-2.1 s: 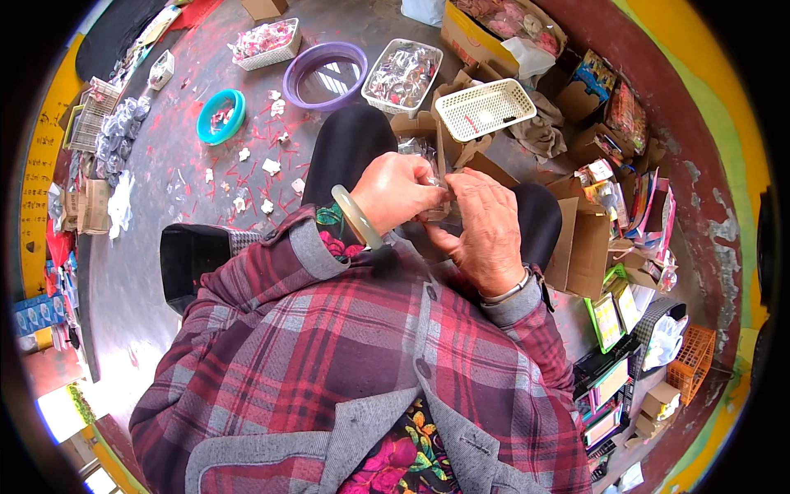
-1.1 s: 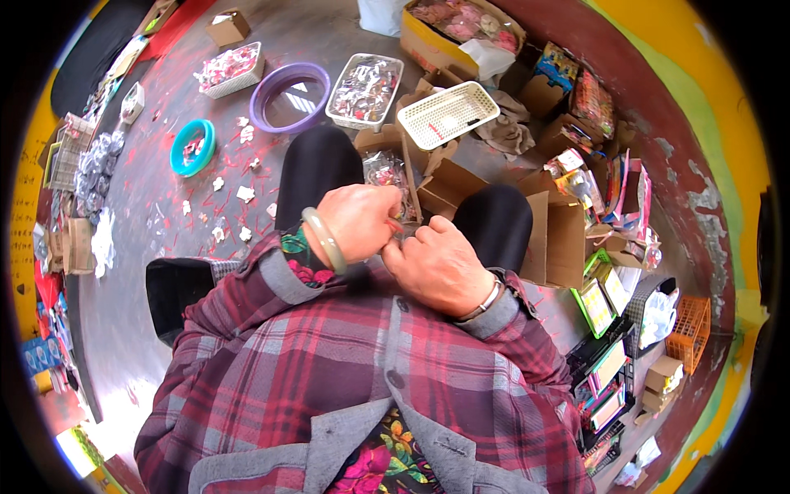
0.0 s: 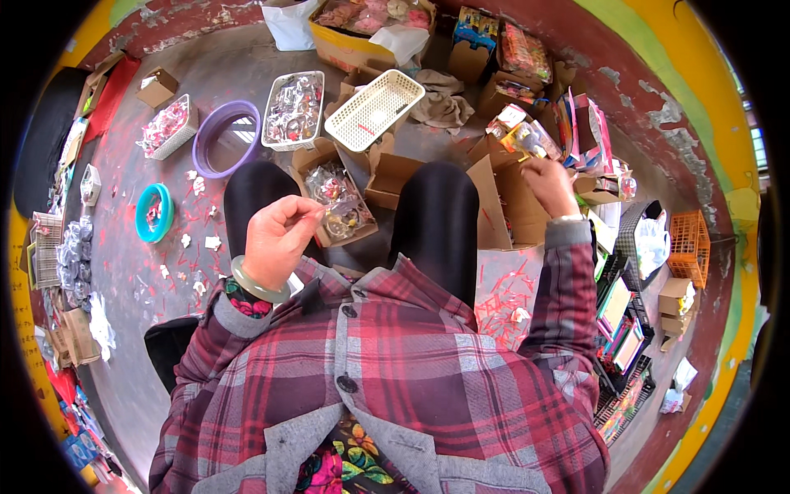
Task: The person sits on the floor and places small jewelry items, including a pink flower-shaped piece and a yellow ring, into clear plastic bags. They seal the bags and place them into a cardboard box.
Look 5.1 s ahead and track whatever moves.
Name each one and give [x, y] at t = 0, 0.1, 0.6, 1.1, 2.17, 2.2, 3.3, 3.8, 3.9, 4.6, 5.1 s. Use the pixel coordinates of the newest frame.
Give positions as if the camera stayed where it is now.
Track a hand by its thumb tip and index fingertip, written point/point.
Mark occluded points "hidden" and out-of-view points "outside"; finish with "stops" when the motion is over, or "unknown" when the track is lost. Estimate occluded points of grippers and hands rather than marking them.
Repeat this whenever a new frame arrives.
small clear plastic bag: [338, 219] [339, 220] [334, 219] [344, 220] [342, 227] [344, 227] [350, 258] stops
fuzzy yellow ring: hidden hidden hidden hidden [490, 172] [487, 170] [348, 232] [344, 229] [345, 228] [346, 220] [350, 222]
left hand: [316, 212]/[320, 214] [318, 214]/[322, 216] [317, 222]/[320, 219] [318, 223]/[322, 223] [328, 226]/[331, 224] [329, 226]/[332, 224] [342, 242]/[343, 234] [346, 244]/[344, 234] [346, 244]/[344, 232] [342, 235]/[349, 230] [348, 239]/[349, 230]
right hand: [523, 171]/[520, 166] [513, 190]/[514, 182] [485, 205]/[489, 197] [493, 189]/[497, 190] [500, 174]/[493, 167] [493, 176]/[486, 167] [369, 229]/[348, 221] [357, 226]/[345, 217] [360, 224]/[352, 217] [356, 232]/[343, 219] [359, 230]/[353, 223]

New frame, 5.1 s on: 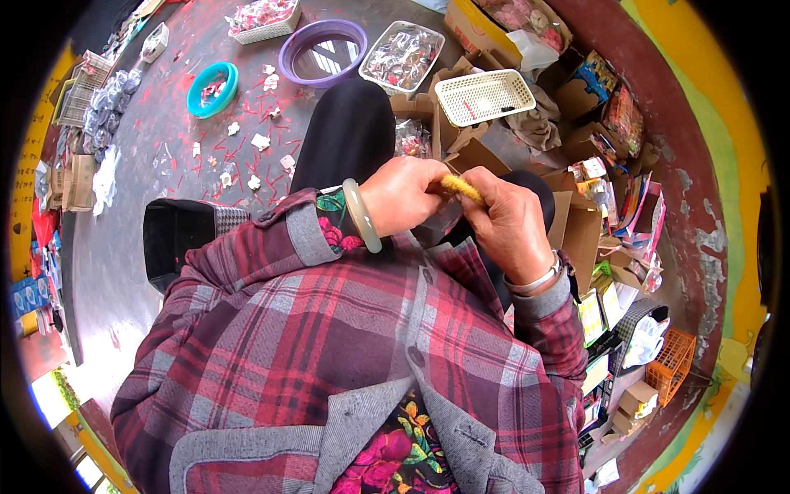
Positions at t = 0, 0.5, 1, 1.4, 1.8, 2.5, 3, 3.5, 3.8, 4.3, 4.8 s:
small clear plastic bag: [438, 220] [439, 222] [436, 224] [441, 220] [439, 220] [438, 223] [443, 208] [439, 213] [439, 214] [434, 210] [452, 187]
fuzzy yellow ring: [460, 188] [459, 197] [457, 202] [455, 193] [451, 196] [448, 203] [453, 190] [453, 196] [451, 200] [440, 205] [453, 195]
thin red adhesive backing strip: hidden hidden hidden hidden hidden hidden [459, 172] hidden hidden hidden [464, 150]
left hand: [446, 202]/[451, 194] [443, 199]/[455, 186] [438, 190]/[459, 186] [440, 184]/[461, 181] [442, 185]/[459, 182] [445, 187]/[459, 185] [440, 176]/[460, 172] [446, 178]/[464, 174] [448, 178]/[466, 175] [442, 171]/[459, 167] [435, 145]/[447, 144]
right hand: [470, 201]/[468, 191] [468, 203]/[462, 196] [463, 211]/[458, 199] [478, 191]/[475, 180] [476, 199]/[469, 191] [468, 204]/[459, 195] [497, 196]/[482, 176] [479, 206]/[467, 185] [475, 206]/[466, 189] [474, 200]/[475, 168] [469, 192]/[460, 185]

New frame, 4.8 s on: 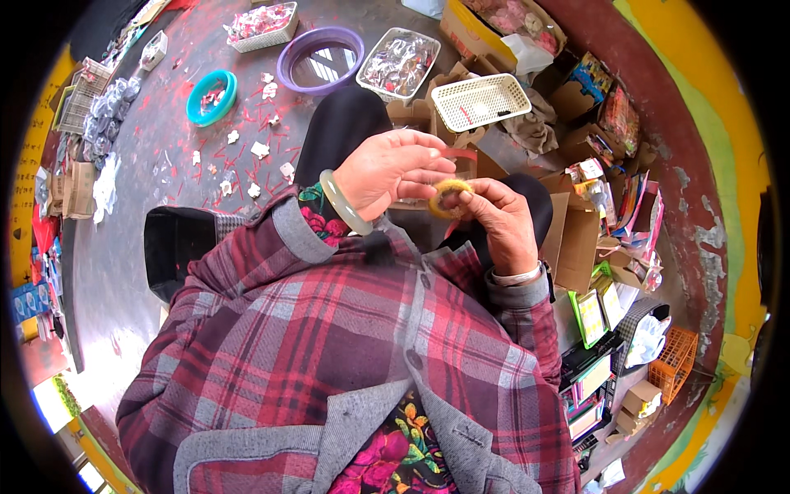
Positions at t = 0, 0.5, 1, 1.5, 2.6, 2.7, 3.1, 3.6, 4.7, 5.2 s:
small clear plastic bag: [449, 191] [442, 177] [443, 173] [450, 198] [445, 196] [443, 188] [444, 183] [450, 184] [439, 231] [444, 227]
fuzzy yellow ring: [451, 199] [444, 182] [447, 180] [455, 197] [447, 196] [445, 192] [446, 191] [450, 189] hidden hidden
thin red adhesive backing strip: [460, 154] [444, 134] [451, 132] [467, 151] [444, 150] [442, 143] [444, 140] [452, 143] hidden [471, 194]
left hand: [432, 150]/[443, 149] [435, 160]/[443, 163] [429, 154]/[443, 159] [445, 173]/[455, 177] [434, 164]/[450, 168] [429, 157]/[446, 161] [425, 148]/[446, 149] [428, 151]/[448, 152] [458, 202]/[467, 194] [457, 201]/[468, 196]
right hand: [466, 195]/[457, 189] [469, 191]/[462, 190] [476, 187]/[470, 184] [481, 185]/[476, 178] [467, 190]/[464, 189] [460, 195]/[457, 195] [469, 196]/[461, 193] [478, 189]/[471, 186] [464, 200]/[467, 186] [481, 198]/[482, 194]

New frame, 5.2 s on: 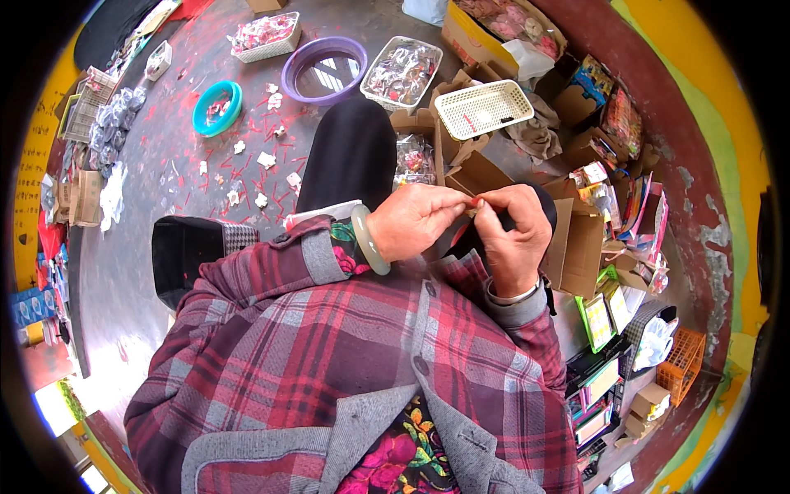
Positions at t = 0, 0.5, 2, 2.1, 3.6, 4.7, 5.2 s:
fuzzy yellow ring: hidden [457, 227] [457, 225] [459, 227] [459, 240] stops
thin red adhesive backing strip: [475, 203] [516, 209] hidden hidden hidden hidden hidden
left hand: [461, 210]/[472, 204] [453, 200]/[472, 203] [449, 190]/[467, 199] [449, 191]/[467, 201] [460, 208]/[473, 210] stops
right hand: [485, 206]/[486, 203] [541, 217]/[541, 211] [539, 344]/[538, 342] [537, 350]/[538, 346] [491, 223]/[486, 211] [491, 232]/[488, 222] [491, 231]/[484, 222]

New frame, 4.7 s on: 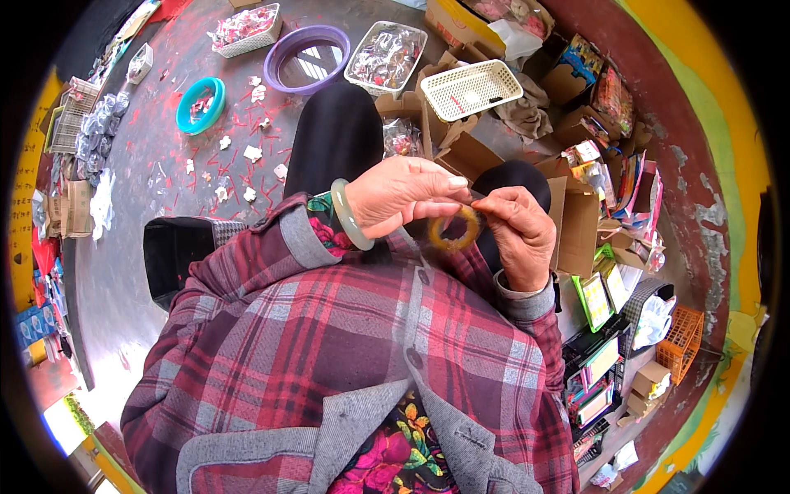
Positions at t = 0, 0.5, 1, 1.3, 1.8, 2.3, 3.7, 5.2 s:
small clear plastic bag: [452, 230] [450, 228] [447, 205] [452, 201] [449, 221] [474, 206] [450, 175] [451, 185]
fuzzy yellow ring: [453, 228] [450, 226] [445, 209] [447, 206] [449, 219] [474, 207] [450, 177] [451, 186]
left hand: [451, 179]/[464, 188] [451, 185]/[461, 191] [442, 174]/[451, 177] [448, 182]/[459, 182] [454, 191]/[466, 191] [428, 145]/[442, 151] [412, 131]/[425, 141] [426, 144]/[439, 155]
right hand: [484, 213]/[480, 203] [484, 213]/[476, 203] [501, 210]/[492, 206] [493, 199]/[491, 176] [480, 203]/[477, 199] [507, 195]/[501, 194] [518, 191]/[499, 192] [499, 190]/[489, 196]

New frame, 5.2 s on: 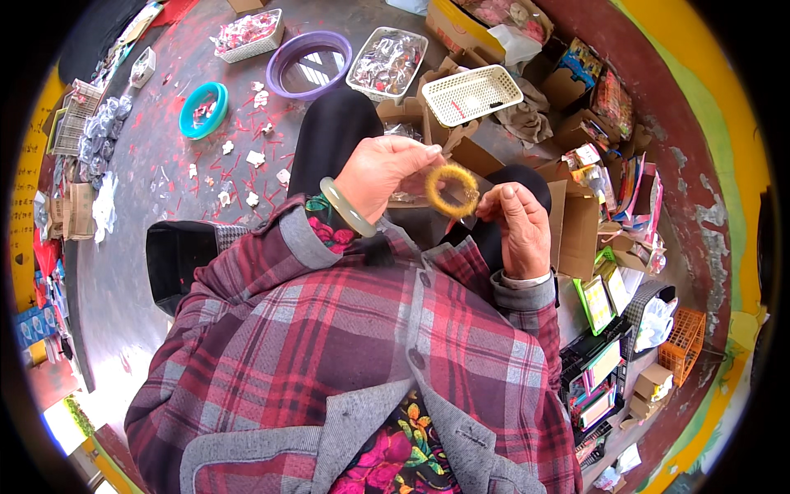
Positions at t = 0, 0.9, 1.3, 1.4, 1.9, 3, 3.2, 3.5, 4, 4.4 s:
small clear plastic bag: [452, 189] [445, 168] [416, 156] [412, 167] [395, 185] hidden hidden hidden hidden hidden
fuzzy yellow ring: [452, 190] [444, 168] [417, 155] [412, 167] [392, 185] hidden hidden hidden hidden hidden
left hand: [428, 148]/[440, 159] [346, 107]/[373, 110] [330, 126]/[352, 127] [330, 126]/[352, 127] [281, 127]/[303, 127] [291, 230]/[285, 238] [290, 230]/[286, 238] [291, 227]/[286, 235] [306, 221]/[298, 218] [305, 211]/[293, 210]
right hand: [499, 194]/[489, 199] [459, 165]/[460, 170] [422, 154]/[426, 154] [425, 176]/[427, 177] [437, 185]/[439, 186] [431, 206]/[439, 205] [429, 205]/[435, 204] [371, 195]/[372, 196] [351, 204]/[354, 207] [359, 203]/[364, 206]

